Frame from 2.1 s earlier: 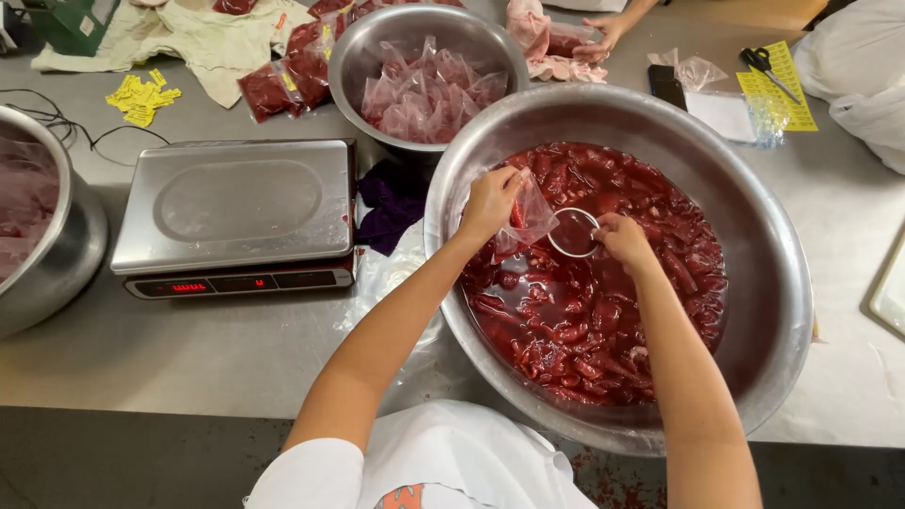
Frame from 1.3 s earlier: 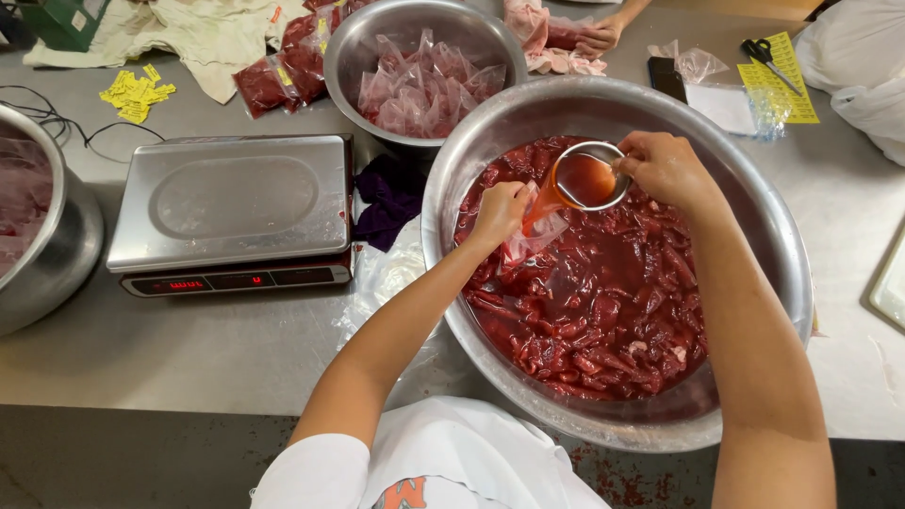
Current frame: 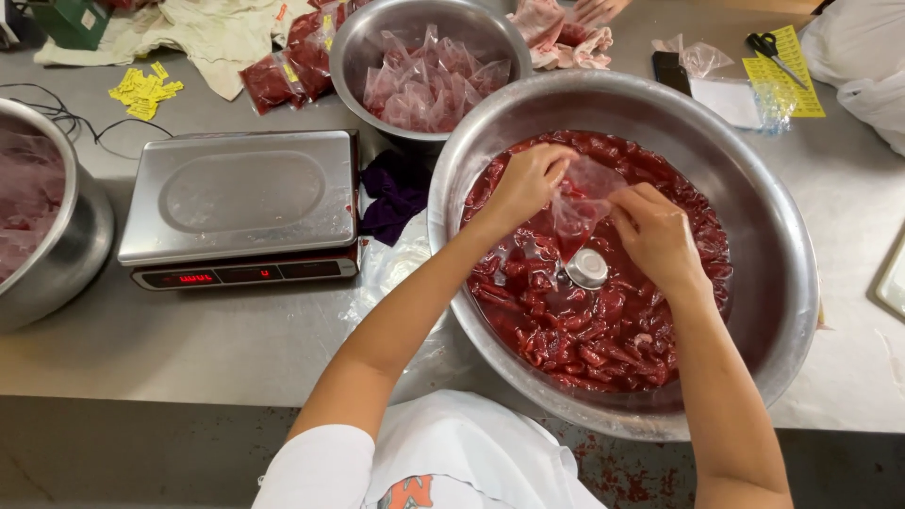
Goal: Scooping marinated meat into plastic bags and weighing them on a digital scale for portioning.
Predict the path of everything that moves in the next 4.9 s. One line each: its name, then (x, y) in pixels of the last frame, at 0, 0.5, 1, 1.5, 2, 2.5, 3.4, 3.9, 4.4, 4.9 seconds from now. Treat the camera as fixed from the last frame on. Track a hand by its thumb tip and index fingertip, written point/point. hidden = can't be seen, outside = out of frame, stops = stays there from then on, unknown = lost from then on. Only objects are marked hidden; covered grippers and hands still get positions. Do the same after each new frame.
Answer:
clear plastic portion bag: (580, 205) (548, 227) (321, 152) (272, 188) (264, 183) (267, 183) (416, 147) (566, 272) (613, 305) (433, 190)
left hand: (569, 166)/(581, 161) (540, 183)/(546, 186) (291, 97)/(305, 103) (250, 151)/(252, 142) (231, 152)/(235, 156) (233, 160)/(239, 160) (383, 143)/(403, 118) (542, 243)/(567, 248) (594, 274)/(616, 290) (423, 190)/(417, 162)
right hand: (607, 212)/(604, 210) (587, 230)/(589, 232) (356, 152)/(358, 157) (297, 181)/(304, 130) (283, 184)/(297, 132) (269, 191)/(282, 134) (412, 109)/(413, 107) (549, 231)/(553, 238) (588, 258)/(597, 258) (418, 168)/(415, 158)

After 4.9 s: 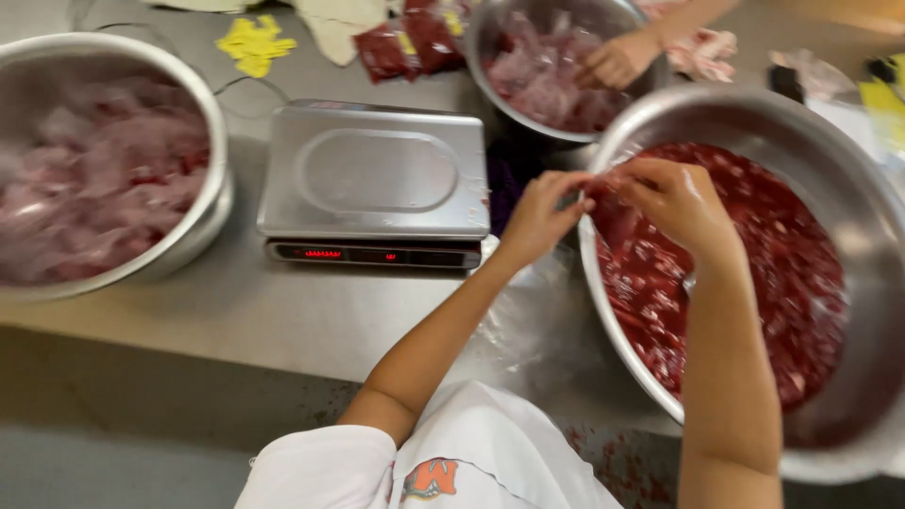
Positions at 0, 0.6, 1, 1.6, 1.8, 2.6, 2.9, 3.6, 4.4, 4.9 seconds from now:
clear plastic portion bag: (617, 209) (411, 179) (409, 176) (408, 175) (406, 173) (563, 128) (601, 112) (615, 86) (520, 42) (514, 55)
left hand: (593, 205)/(594, 176) (382, 172)/(383, 168) (380, 182)/(381, 162) (382, 184)/(380, 163) (401, 176)/(400, 168) (419, 144)/(427, 147) (500, 87)/(504, 73) (531, 94)/(532, 77) (544, 98)/(549, 105) (543, 91)/(545, 95)
right hand: (619, 189)/(612, 177) (410, 169)/(421, 141) (415, 189)/(429, 126) (414, 191)/(427, 126) (398, 199)/(399, 136) (574, 111)/(571, 108) (619, 98)/(610, 91) (627, 75)/(620, 76) (527, 14)/(522, 16) (505, 46)/(507, 46)

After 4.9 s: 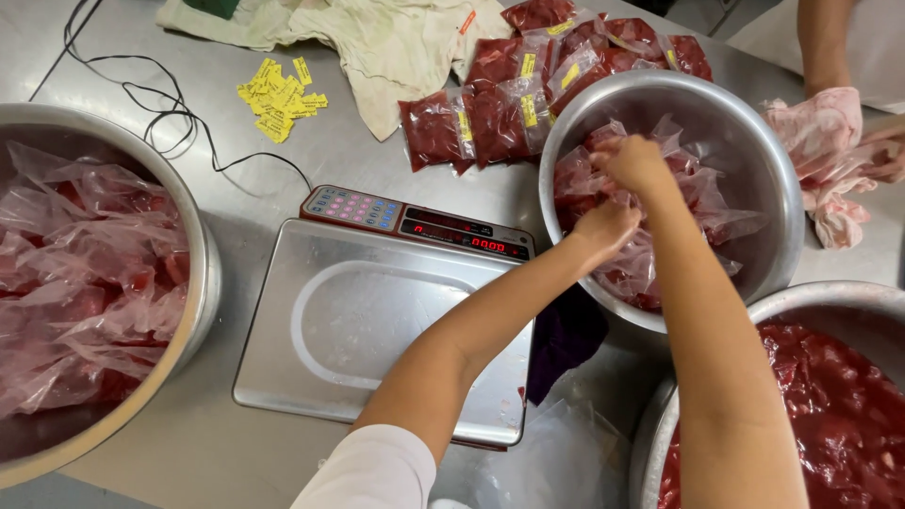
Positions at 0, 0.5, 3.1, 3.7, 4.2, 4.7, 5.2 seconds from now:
left hand: (621, 223)/(621, 224) (609, 180)/(624, 172) (574, 138)/(587, 124) (630, 158)/(676, 144) (623, 153)/(638, 136) (600, 289)/(609, 262) (513, 478)/(519, 469)
right hand: (586, 162)/(587, 157) (710, 235)/(701, 220) unknown

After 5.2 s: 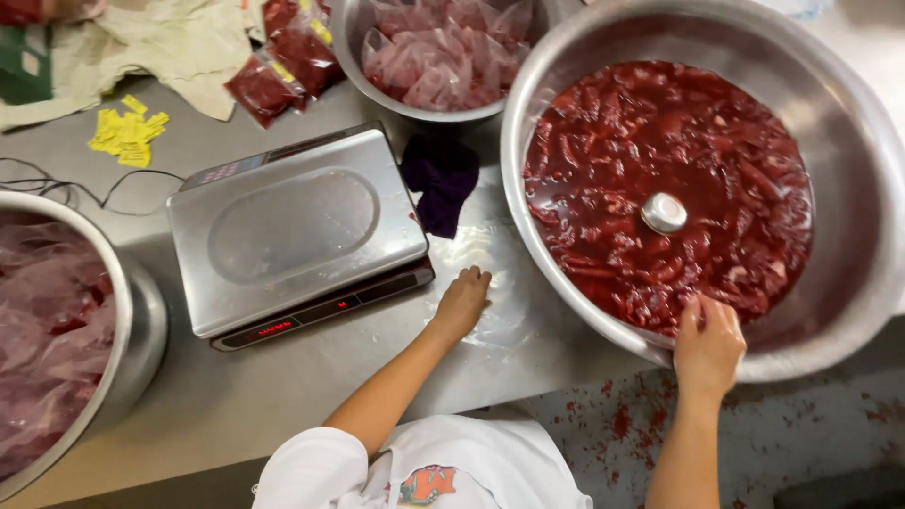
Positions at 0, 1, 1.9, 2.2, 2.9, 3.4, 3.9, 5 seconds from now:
clear plastic portion bag: hidden (670, 271) (677, 167) (684, 154) (645, 148) (631, 129) (626, 113) (618, 116)
left hand: (486, 302)/(484, 291) (662, 272)/(659, 269) (656, 174)/(656, 167) (664, 131)/(686, 117) (641, 120)/(648, 108) (627, 96)/(621, 82) (621, 81)/(613, 68) (611, 86)/(603, 75)
right hand: (698, 303)/(698, 298) (726, 266)/(702, 257) (691, 163)/(695, 176) (690, 161)/(694, 166) (631, 159)/(635, 113) (634, 186)/(643, 170) (648, 229)/(631, 214) (611, 290)/(592, 239)

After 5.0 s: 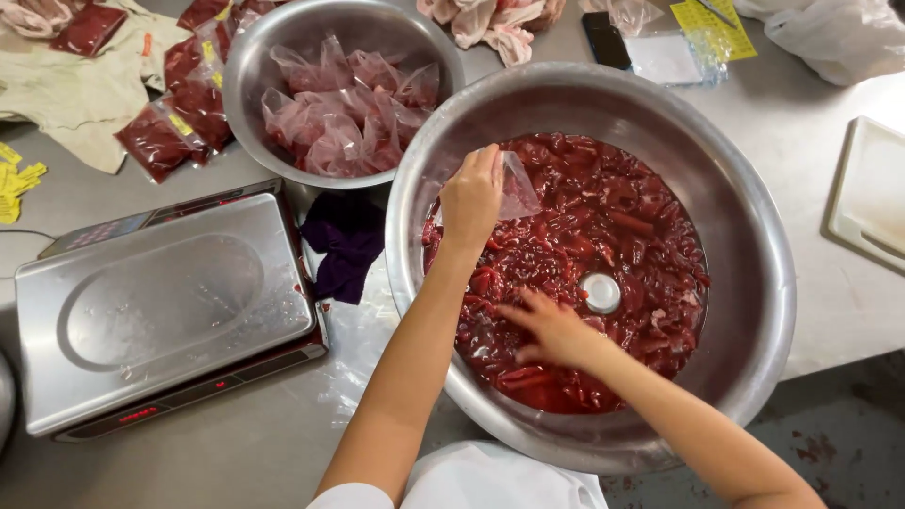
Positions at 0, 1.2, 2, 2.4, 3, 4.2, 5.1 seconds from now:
small metal cup: (600, 293) (600, 293) (600, 293) (600, 293) (600, 293) (660, 268) (660, 268)
left hand: (502, 161)/(496, 149) (495, 159)/(497, 164) (511, 178)/(505, 183) (513, 164)/(506, 167) (520, 159)/(517, 148) stops
right hand: (516, 362)/(499, 307) (545, 286)/(549, 291) (520, 253)/(514, 254) (541, 237)/(533, 233) (563, 295)/(556, 280) (676, 272)/(671, 239) (570, 261)/(563, 233)

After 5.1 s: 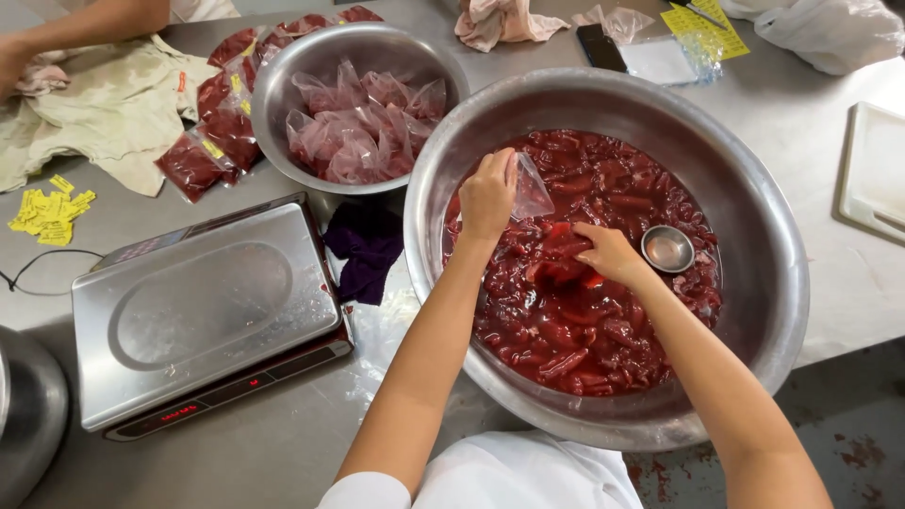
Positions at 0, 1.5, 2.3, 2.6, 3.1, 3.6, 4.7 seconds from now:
clear plastic portion bag: (526, 191) (531, 201) (522, 227) (510, 197) (298, 220) (255, 272) (255, 272)
handful of marinated meat: (564, 247) (577, 143) hidden hidden hidden hidden hidden
left hand: (517, 159)/(513, 152) (516, 175)/(512, 168) (539, 182)/(547, 182) (504, 157)/(513, 155) (266, 196)/(267, 209) (298, 273)/(270, 256) (306, 290)/(301, 273)
right hand: (576, 258)/(568, 232) (586, 145)/(583, 122) (510, 215)/(512, 203) (519, 196)/(508, 180) (555, 297)/(545, 281) (563, 275)/(555, 269) (575, 227)/(558, 220)

